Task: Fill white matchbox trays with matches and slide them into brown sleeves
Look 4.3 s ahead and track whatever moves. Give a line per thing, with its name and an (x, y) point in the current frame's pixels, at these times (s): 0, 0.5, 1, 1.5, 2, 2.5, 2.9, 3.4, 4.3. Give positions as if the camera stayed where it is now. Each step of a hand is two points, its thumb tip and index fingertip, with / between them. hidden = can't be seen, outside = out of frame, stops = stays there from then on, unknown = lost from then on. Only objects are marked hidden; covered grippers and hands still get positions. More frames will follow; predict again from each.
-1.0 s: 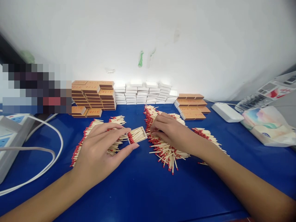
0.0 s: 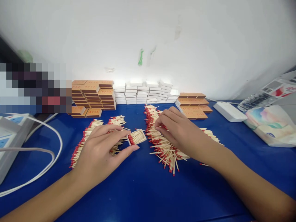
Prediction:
white matchbox tray: (136, 138) (131, 130) (131, 130) (126, 125) (127, 127) (131, 131) (132, 136) (134, 135) (137, 138)
left hand: (134, 144)/(130, 132) (129, 137)/(123, 127) (128, 136)/(123, 126) (124, 132)/(120, 122) (125, 133)/(121, 122) (129, 138)/(123, 128) (132, 142)/(127, 131) (131, 142)/(127, 131) (134, 145)/(130, 133)
right hand: (158, 127)/(157, 133) (157, 130)/(157, 135) (156, 130)/(159, 135) (143, 132)/(144, 134) (139, 131)/(142, 132) (143, 124)/(144, 127) (142, 132)/(140, 134) (159, 122)/(160, 125) (155, 125)/(156, 128)

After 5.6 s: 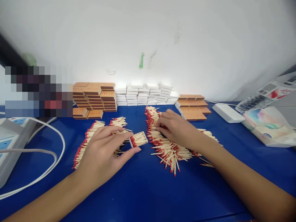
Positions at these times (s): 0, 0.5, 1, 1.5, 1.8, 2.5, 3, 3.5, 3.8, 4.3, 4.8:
white matchbox tray: (139, 139) (138, 139) (138, 139) (138, 140) (138, 139) (141, 143) (141, 144) (141, 142) (143, 147) (145, 148) (141, 143)
left hand: (137, 147)/(133, 135) (136, 146)/(132, 134) (137, 146)/(133, 135) (137, 147)/(133, 135) (137, 147)/(133, 135) (139, 151)/(136, 138) (140, 152)/(137, 138) (140, 151)/(136, 138) (141, 154)/(139, 140) (142, 157)/(139, 142) (138, 151)/(136, 138)
right hand: (158, 126)/(160, 131) (158, 125)/(161, 131) (158, 126)/(161, 131) (158, 126)/(161, 130) (159, 126)/(161, 131) (149, 137)/(149, 140) (148, 140)/(148, 143) (148, 140)/(149, 143) (148, 139)/(148, 142) (147, 141)/(148, 142) (174, 109)/(175, 112)

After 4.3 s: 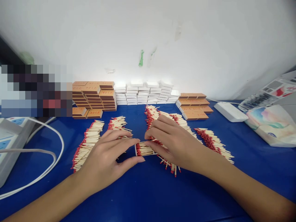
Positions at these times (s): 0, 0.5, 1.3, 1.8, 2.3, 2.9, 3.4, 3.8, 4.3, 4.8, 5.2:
white matchbox tray: (144, 149) (140, 144) (140, 145) (144, 154) (146, 164) (145, 162) (131, 131) (133, 134) (136, 135) hidden hidden
brown matchbox sleeve: (95, 113) (95, 113) (95, 113) (95, 113) (95, 113) (95, 102) (158, 123) (151, 130) (152, 130) (143, 146) (135, 156)
left hand: (141, 157)/(139, 142) (137, 152)/(135, 138) (137, 154)/(135, 140) (141, 164)/(141, 148) (146, 176)/(144, 156) (145, 173)/(143, 155) (130, 137)/(124, 127) (133, 141)/(128, 129) (136, 146)/(132, 132) (141, 162)/(136, 137) (145, 187)/(132, 143)
right hand: (147, 141)/(147, 142) (174, 108)/(176, 111) (186, 100)/(188, 104) (116, 99)/(118, 101) (95, 116)/(97, 115) (97, 111)/(96, 110) (162, 130)/(172, 124) (154, 139)/(164, 137) (154, 140)/(157, 129) (147, 156)/(140, 135) (143, 172)/(128, 133)

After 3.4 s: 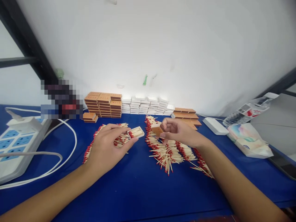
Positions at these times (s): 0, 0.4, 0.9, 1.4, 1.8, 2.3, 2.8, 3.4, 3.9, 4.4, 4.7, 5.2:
brown matchbox sleeve: (157, 129) (151, 135) (152, 134) (145, 146) (139, 152) (181, 111) (203, 127) (199, 127) stops
white matchbox tray: (153, 99) (153, 99) (153, 99) (153, 99) (153, 99) (153, 99) (153, 99) (153, 99) (153, 99) (156, 98) (149, 124) (139, 138)
left hand: (135, 137)/(131, 130) (137, 141)/(133, 132) (139, 146)/(137, 134) (143, 158)/(140, 138) (145, 176)/(137, 142) (145, 157)/(136, 136) (144, 156)/(141, 141) (143, 156)/(144, 144) (137, 151)/(145, 153) (131, 140)/(135, 137) (136, 143)/(135, 127) (137, 144)/(136, 136)
right hand: (160, 134)/(168, 131) (153, 142)/(161, 140) (153, 142)/(156, 133) (148, 152)/(144, 136) (146, 162)/(136, 133) (184, 117)/(180, 108) (207, 129)/(203, 124) (200, 130)/(199, 123) (171, 108)/(171, 110) (156, 100)/(158, 103) (153, 128)/(154, 131) (145, 142)/(146, 143)

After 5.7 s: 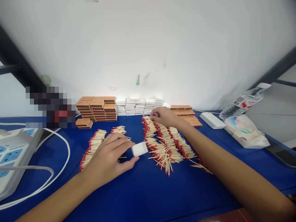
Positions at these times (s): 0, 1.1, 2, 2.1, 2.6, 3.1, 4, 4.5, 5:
white matchbox tray: (140, 149) (138, 146) (130, 136) (130, 136) (129, 136) (128, 134) (133, 141) (137, 147) (137, 145)
small bunch of red-tipped matches: hidden hidden (137, 162) (137, 161) (138, 162) (137, 160) (140, 149) (138, 152) (138, 149)
left hand: (136, 155)/(137, 146) (134, 154)/(136, 145) (126, 142)/(128, 133) (126, 143)/(128, 133) (125, 141)/(127, 131) (125, 140)/(125, 132) (130, 147)/(130, 138) (135, 153)/(136, 144) (133, 152)/(134, 144)
right hand: (153, 117)/(152, 119) (152, 120)/(155, 123) (140, 161)/(146, 163) (141, 161)/(146, 163) (141, 154)/(133, 153) (141, 156)/(141, 158) (144, 148)/(146, 149) (143, 147)/(143, 148) (157, 115)/(155, 117)

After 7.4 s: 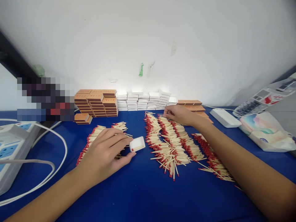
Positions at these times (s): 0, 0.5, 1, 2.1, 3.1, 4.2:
red-tipped match: (162, 115) (143, 137) (139, 146) (140, 148) (141, 149) (139, 145)
red-tipped match: hidden (161, 115) (161, 115) hidden (161, 115) (138, 141)
right hand: (164, 115)/(168, 118) (149, 134)/(152, 135) (142, 144)/(146, 144) (159, 115)/(161, 118) (163, 115)/(164, 116) (143, 139)/(144, 141)

